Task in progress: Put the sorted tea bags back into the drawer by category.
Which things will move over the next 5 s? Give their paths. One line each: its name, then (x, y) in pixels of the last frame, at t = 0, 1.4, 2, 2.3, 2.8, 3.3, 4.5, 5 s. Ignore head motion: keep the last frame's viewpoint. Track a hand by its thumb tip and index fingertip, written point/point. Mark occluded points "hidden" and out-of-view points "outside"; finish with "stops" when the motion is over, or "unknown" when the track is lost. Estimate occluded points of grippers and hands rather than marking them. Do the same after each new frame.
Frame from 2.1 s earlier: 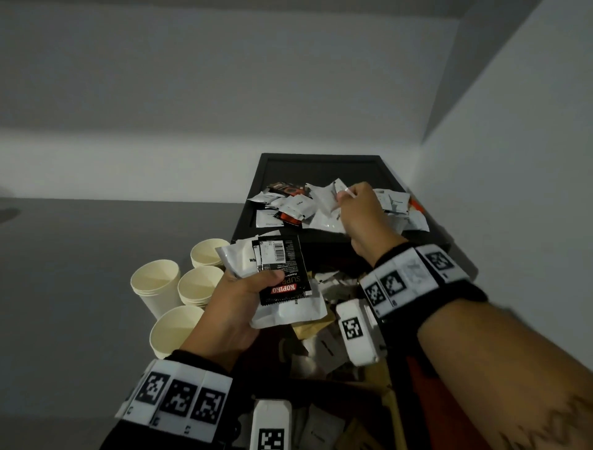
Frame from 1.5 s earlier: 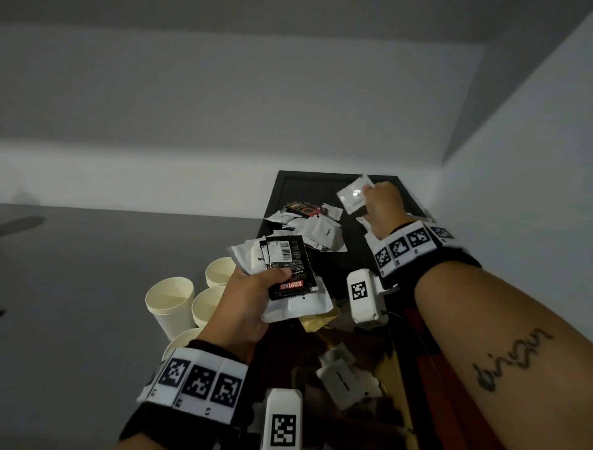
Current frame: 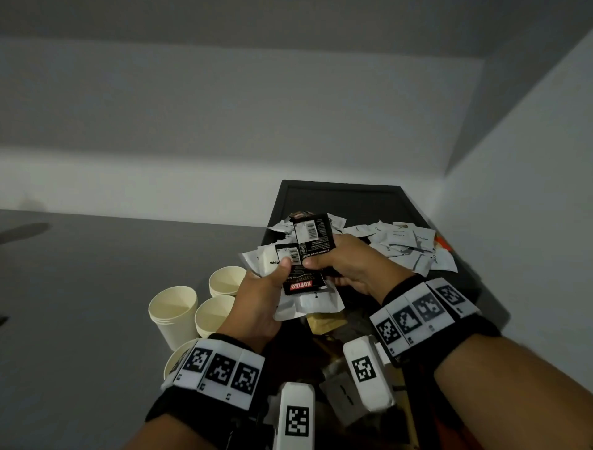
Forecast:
bunch of white sachets: (289, 288) (253, 277) (246, 279) (232, 284) (240, 293) (240, 292) (252, 294) (264, 291)
black Kopiko sachet: (313, 236) (340, 217) stops
black Kopiko sachet: (299, 272) (289, 238) stops
brown sugar sachet: hidden hidden hidden (307, 330) (320, 325) (322, 320) stops
few white sachets: hidden hidden hidden (337, 332) (356, 328) (347, 328) (347, 246) (363, 237)
left hand: (289, 260)/(294, 250) (261, 265)/(267, 263) (256, 265)/(261, 261) (241, 271)/(250, 267) (253, 279)/(256, 274) (253, 279)/(255, 273) (262, 281)/(267, 274) (275, 277)/(280, 269)
right hand: (303, 264)/(302, 248) (313, 371)/(316, 369) (292, 363)/(291, 358) (321, 337)/(318, 322) (342, 331)/(330, 294) (341, 335)/(335, 301) (339, 249)/(329, 230) (370, 226)/(365, 223)

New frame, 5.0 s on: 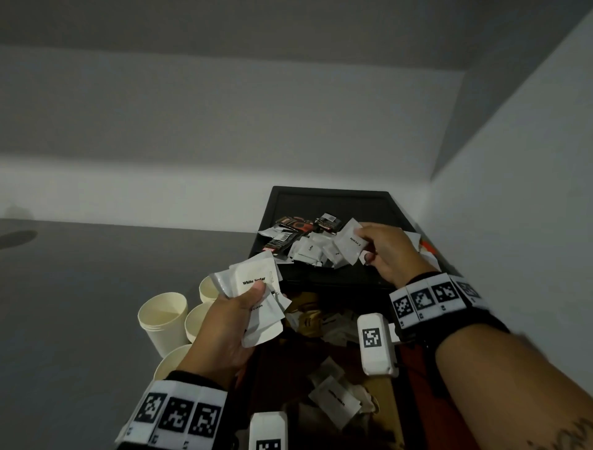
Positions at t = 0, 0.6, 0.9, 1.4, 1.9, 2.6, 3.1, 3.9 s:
bunch of white sachets: (254, 295) (254, 297) (256, 293) (271, 288) (273, 291) (281, 289) (291, 290) (302, 274)
few white sachets: (350, 241) (388, 232) (391, 237) hidden hidden hidden hidden hidden
pile of white sachets: (388, 260) (388, 260) (388, 260) (397, 232) (387, 233) (379, 244) (379, 243) (399, 253)
left hand: (264, 282)/(269, 274) (265, 284)/(271, 275) (269, 280)/(274, 271) (281, 274)/(289, 269) (284, 273)/(285, 268) (294, 274)/(298, 268) (304, 275)/(309, 268) (314, 272)/(329, 265)
right hand: (357, 231)/(352, 227) (404, 241)/(409, 224) (390, 241)/(396, 225) (353, 252)/(354, 230) (345, 255)/(347, 246) (378, 248)/(383, 229) (376, 241)/(383, 217) (342, 298)/(339, 285)

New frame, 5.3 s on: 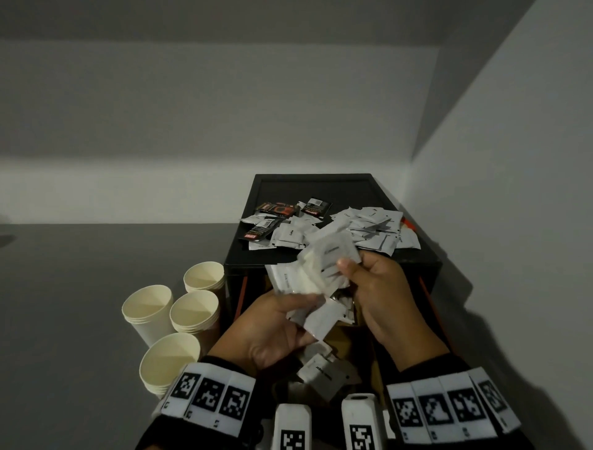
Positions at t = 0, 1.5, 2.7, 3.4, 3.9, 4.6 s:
bunch of white sachets: (304, 292) (260, 274) (269, 268) (284, 277) (301, 294) (310, 271)
pile of white sachets: (376, 229) (376, 229) (361, 227) (368, 223) (375, 220) (375, 220)
white creamer sachet: (333, 254) (322, 242) (363, 233) hidden hidden hidden
white sachet: hidden hidden hidden (330, 210) (282, 249) (266, 241)
left hand: (322, 301)/(335, 284) (256, 263)/(269, 265) (267, 259)/(280, 259) (270, 248)/(299, 256) (306, 287)/(315, 276) (283, 258)/(261, 221)
right hand: (337, 260)/(328, 260) (336, 252)/(330, 253) (356, 238)/(357, 219) (333, 215)/(330, 210) (286, 251)/(285, 245) (318, 271)/(308, 261)

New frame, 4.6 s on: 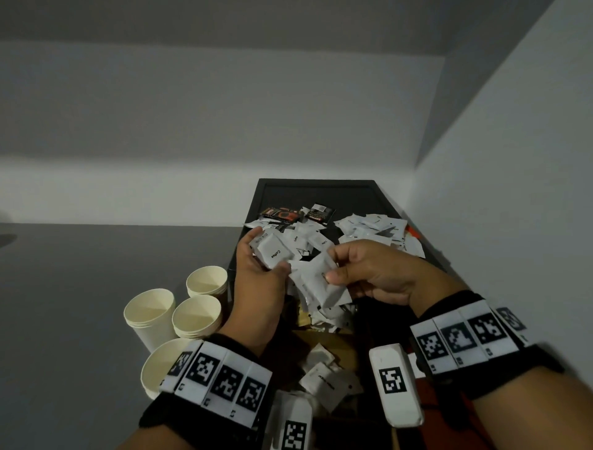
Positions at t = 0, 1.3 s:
bunch of white sachets: (315, 278) (293, 207)
white sachet: (271, 248) (249, 252)
left hand: (288, 265)/(267, 227) (242, 255)/(241, 239)
right hand: (323, 279)/(314, 269) (298, 208)/(299, 203)

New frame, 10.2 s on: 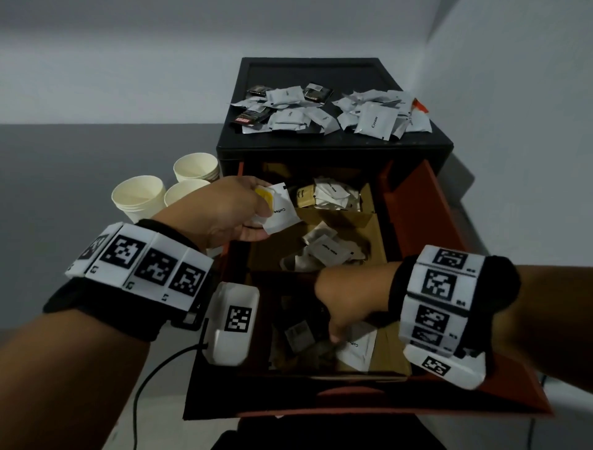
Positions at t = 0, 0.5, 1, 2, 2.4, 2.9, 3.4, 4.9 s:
white and yellow coffee sachet: (276, 207) (275, 213) (280, 221) hidden hidden hidden hidden hidden
bunch of white and brown sachets: (347, 348) (339, 358) (348, 355) (315, 216) (289, 197) (257, 182) (250, 179) (254, 182)
small white sachet: (328, 251) (328, 251) (328, 251) (328, 251) (328, 251) (322, 246) (314, 192) hidden
brown sugar and white coffee sachets: hidden hidden hidden (363, 342) (363, 342) (363, 342) (363, 342) (344, 286)
black sachets: (301, 334) (299, 349) (280, 348) stops
left hand: (269, 215)/(280, 194) (264, 207)/(281, 199) (267, 219)/(283, 205) (317, 167)/(338, 211) (305, 208)/(314, 203) (269, 186)/(275, 176) (260, 177)/(263, 171) (265, 184)/(268, 175)
right hand: (330, 338)/(341, 322) (329, 347)/(326, 338) (306, 343)/(329, 354) (303, 230)/(303, 201) (272, 231)/(279, 163) (330, 253)/(328, 229) (325, 209)/(318, 199) (336, 270)/(336, 264)

